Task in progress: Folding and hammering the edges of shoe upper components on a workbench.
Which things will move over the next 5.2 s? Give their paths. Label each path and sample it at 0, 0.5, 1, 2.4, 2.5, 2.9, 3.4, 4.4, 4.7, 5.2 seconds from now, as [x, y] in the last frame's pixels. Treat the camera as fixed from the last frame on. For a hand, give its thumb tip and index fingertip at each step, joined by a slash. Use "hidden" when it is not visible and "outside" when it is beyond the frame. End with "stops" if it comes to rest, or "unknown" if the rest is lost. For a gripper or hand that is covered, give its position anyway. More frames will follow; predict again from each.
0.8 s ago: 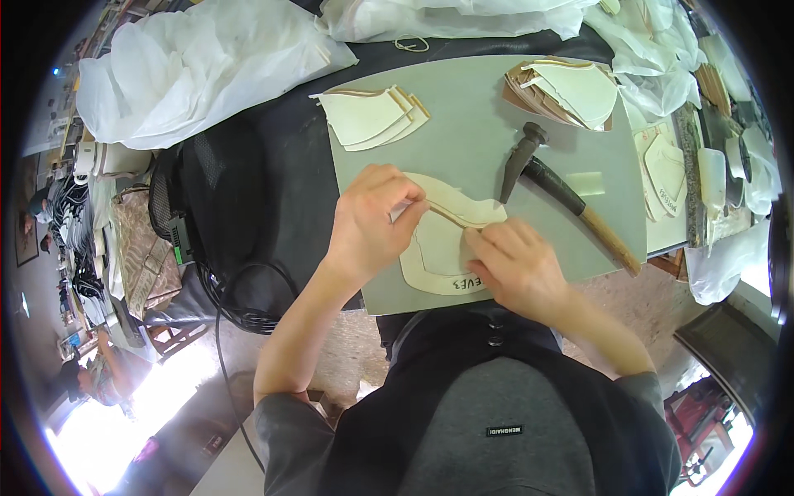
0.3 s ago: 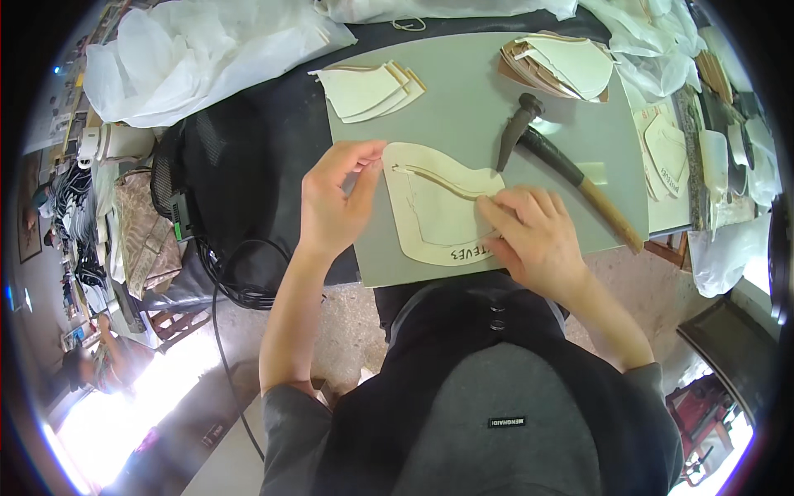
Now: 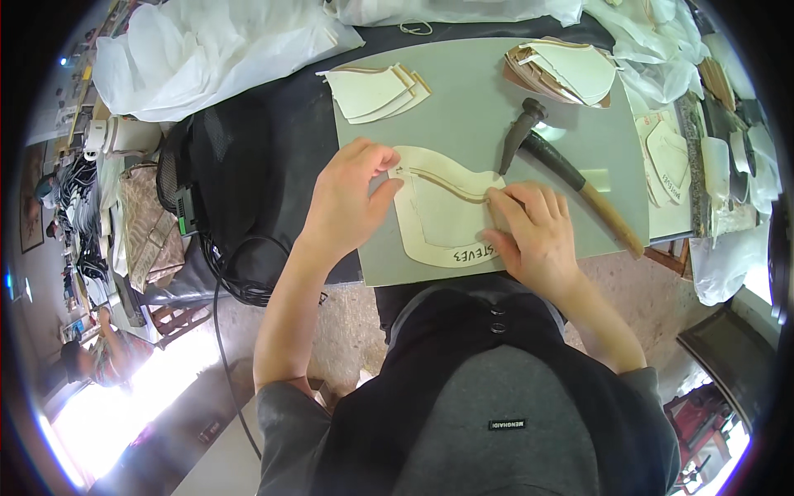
cream shoe upper piece: [448, 213] [449, 214] [379, 109] [371, 93] stops
cream shoe upper piece: [578, 71] [578, 71] [578, 71] [459, 212] [456, 213] [455, 221] [456, 223] [451, 226] [458, 229] [468, 235]
left hand: [392, 176]/[394, 160] [412, 185]/[402, 178] [343, 83]/[346, 76] [442, 201]/[459, 177] [439, 207]/[456, 184] [438, 214]/[454, 196] [443, 216]/[451, 196] [436, 232]/[431, 192] [454, 220]/[465, 199] [448, 230]/[474, 218]
right hand: [489, 234]/[493, 193] [486, 235]/[492, 193] [481, 230]/[492, 190] [499, 256]/[505, 235] [499, 256]/[505, 236] [501, 255]/[505, 236] [505, 253]/[495, 235] [508, 242]/[485, 212] [509, 240]/[486, 211] [512, 242]/[491, 207]

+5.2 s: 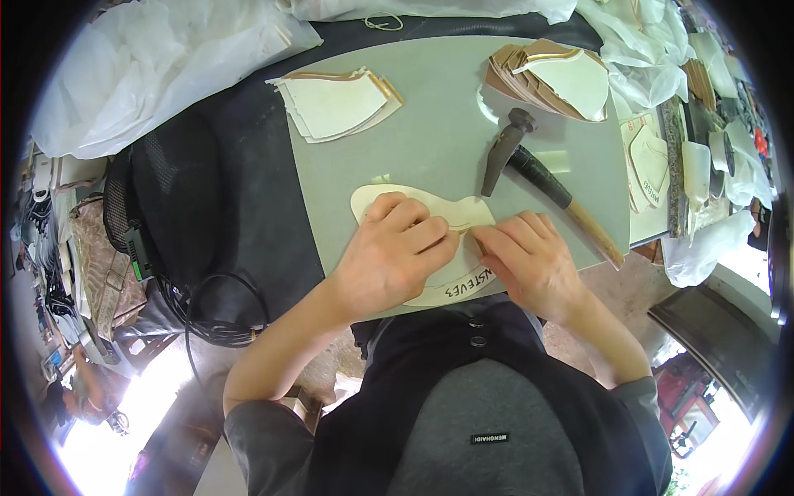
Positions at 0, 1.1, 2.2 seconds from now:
hammer with black-taped wooden handle: [547, 184] [539, 251] [508, 258]
left hand: [424, 253]/[453, 240] [426, 257]/[453, 238] [413, 247]/[435, 231]
right hand: [492, 260]/[471, 229] [511, 258]/[525, 241] [496, 264]/[519, 249]

